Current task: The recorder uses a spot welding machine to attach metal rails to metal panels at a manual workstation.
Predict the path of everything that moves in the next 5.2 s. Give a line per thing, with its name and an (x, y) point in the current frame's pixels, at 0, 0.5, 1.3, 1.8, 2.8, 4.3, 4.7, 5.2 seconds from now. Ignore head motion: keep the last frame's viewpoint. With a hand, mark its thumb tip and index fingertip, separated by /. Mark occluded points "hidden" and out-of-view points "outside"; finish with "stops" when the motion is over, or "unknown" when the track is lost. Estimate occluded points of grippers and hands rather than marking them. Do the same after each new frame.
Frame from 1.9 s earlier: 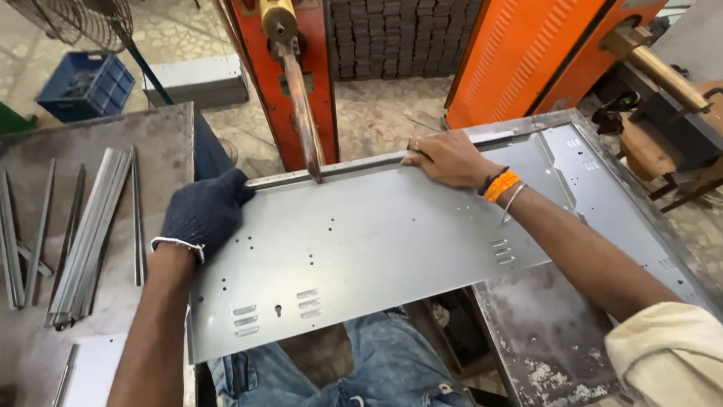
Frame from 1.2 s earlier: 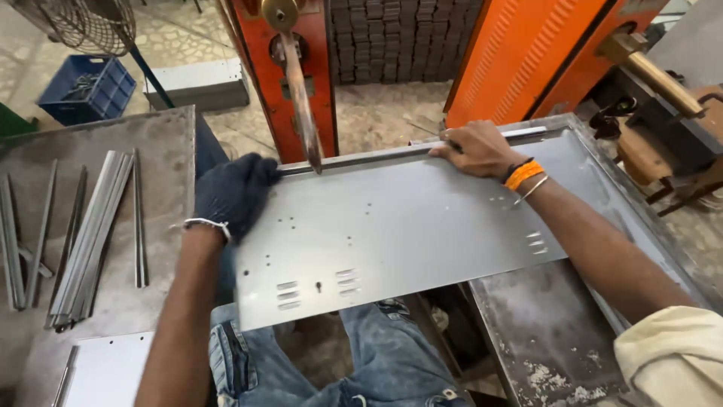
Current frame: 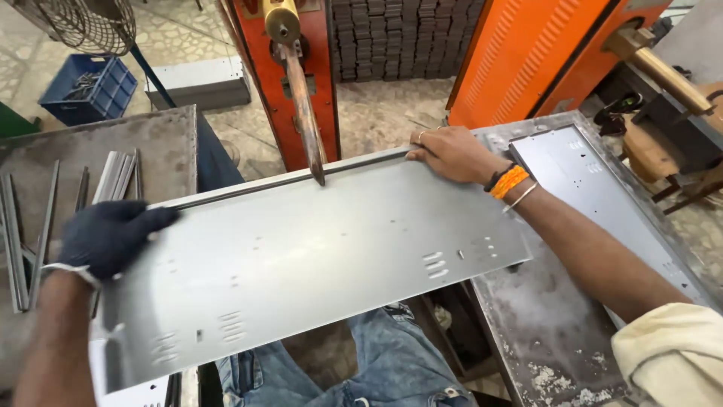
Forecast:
grey metal panel with vent slots: (311, 260) (230, 294) (202, 311) (190, 308) (234, 382) outside (98, 365) (98, 365)
long flat metal spacer strip: (311, 172) (246, 190) (237, 195) (212, 211) (289, 275) (389, 273) (358, 300) (514, 257)
thin metal rail: (311, 179) (249, 197) (235, 206) (209, 218) (272, 292) outside (156, 361) (156, 361)
left hand: (174, 217)/(151, 216) (273, 197)/(263, 189) (268, 204)/(231, 217) (235, 222)/(204, 235) (298, 291)/(275, 290) outside (308, 282)/(324, 285) (442, 277)/(448, 273)
right hand: (409, 155)/(419, 146) (351, 176)/(364, 175) (351, 178)/(358, 164) (368, 179)/(370, 177) (339, 273)/(331, 240) (411, 281)/(417, 281) (390, 318)/(399, 313) (520, 269)/(525, 265)

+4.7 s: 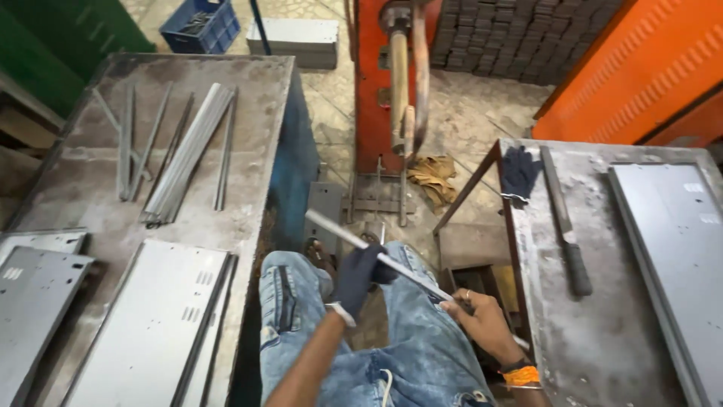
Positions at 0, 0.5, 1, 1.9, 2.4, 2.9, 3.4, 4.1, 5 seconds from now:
grey metal panel with vent slots: (680, 271) (680, 271) (680, 271) outside (689, 152) (434, 182) (408, 152) (409, 136) (396, 116)
long flat metal spacer strip: (416, 279) (585, 291) (651, 308) outside outside outside (480, 123) (446, 89) (459, 83)
left hand: (374, 248)/(386, 255) (509, 284)/(515, 282) (525, 285)/(529, 292) (551, 266)/(555, 260) (512, 249)/(507, 238) (448, 222)/(464, 207) (434, 206)/(446, 179) (428, 205)/(437, 176) (223, 195)/(221, 200)
right hand: (443, 307)/(451, 306) (588, 305)/(595, 303) (646, 296)/(662, 293) outside outside outside (468, 131)/(471, 119) (446, 87)/(463, 93) (459, 88)/(464, 81)

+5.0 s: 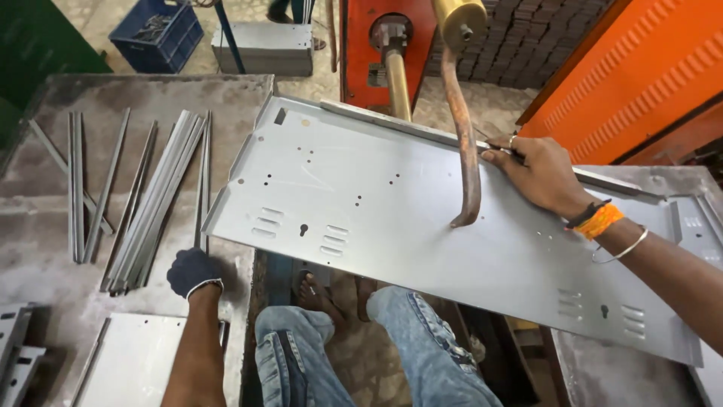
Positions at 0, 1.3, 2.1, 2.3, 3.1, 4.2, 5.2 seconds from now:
grey metal panel with vent slots: (435, 215) (424, 241) (437, 245) (439, 240) (437, 242) (462, 324) (532, 338)
long flat metal spacer strip: (488, 147) (453, 151) (438, 156) (439, 154) (436, 152) (473, 219) (535, 234)
thin metal rail: (202, 187) (282, 236) (428, 160) (429, 158) (431, 157) (460, 220) (524, 235)
left hand: (198, 256)/(196, 261) (129, 283)/(132, 271) (278, 163)/(280, 156) (273, 164)/(284, 152) (305, 172)/(299, 158) (298, 244)/(300, 226) (378, 243)/(375, 231)
right hand: (490, 155)/(492, 143) (464, 153)/(457, 143) (466, 162)/(467, 148) (467, 161)/(468, 147) (464, 157)/(463, 144) (558, 224)/(567, 219) (558, 241)/(563, 232)

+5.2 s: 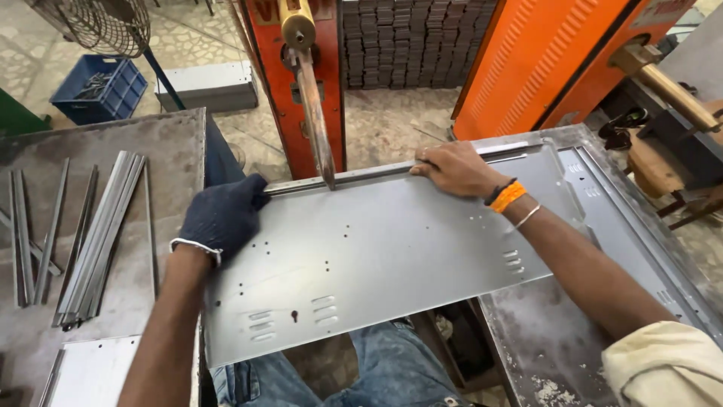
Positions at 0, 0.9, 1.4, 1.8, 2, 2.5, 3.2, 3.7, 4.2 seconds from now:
grey metal panel with vent slots: (395, 246) (451, 235) (462, 225) (353, 252) (319, 265) (269, 290) (235, 289) (206, 282) (205, 338)
long flat metal spacer strip: (390, 167) (436, 157) (448, 153) (356, 171) (323, 180) (286, 192) (257, 193) (226, 192) (215, 254)
thin metal rail: (393, 174) (442, 163) (451, 158) (356, 178) (322, 186) (288, 198) (257, 199) (226, 198) (215, 261)
left hand: (262, 198)/(261, 191) (300, 164)/(303, 166) (304, 153)/(318, 169) (230, 205)/(220, 207) (178, 219)/(163, 217) (306, 198)/(293, 194) (294, 193)/(265, 202) (247, 204)/(217, 216) (264, 257)/(231, 265)
right hand: (411, 170)/(420, 165) (455, 158)/(479, 156) (460, 160)/(488, 161) (405, 168)/(411, 156) (405, 168)/(411, 161) (359, 184)/(366, 182) (355, 176)/(360, 172) (375, 168)/(367, 169) (374, 209)/(366, 197)

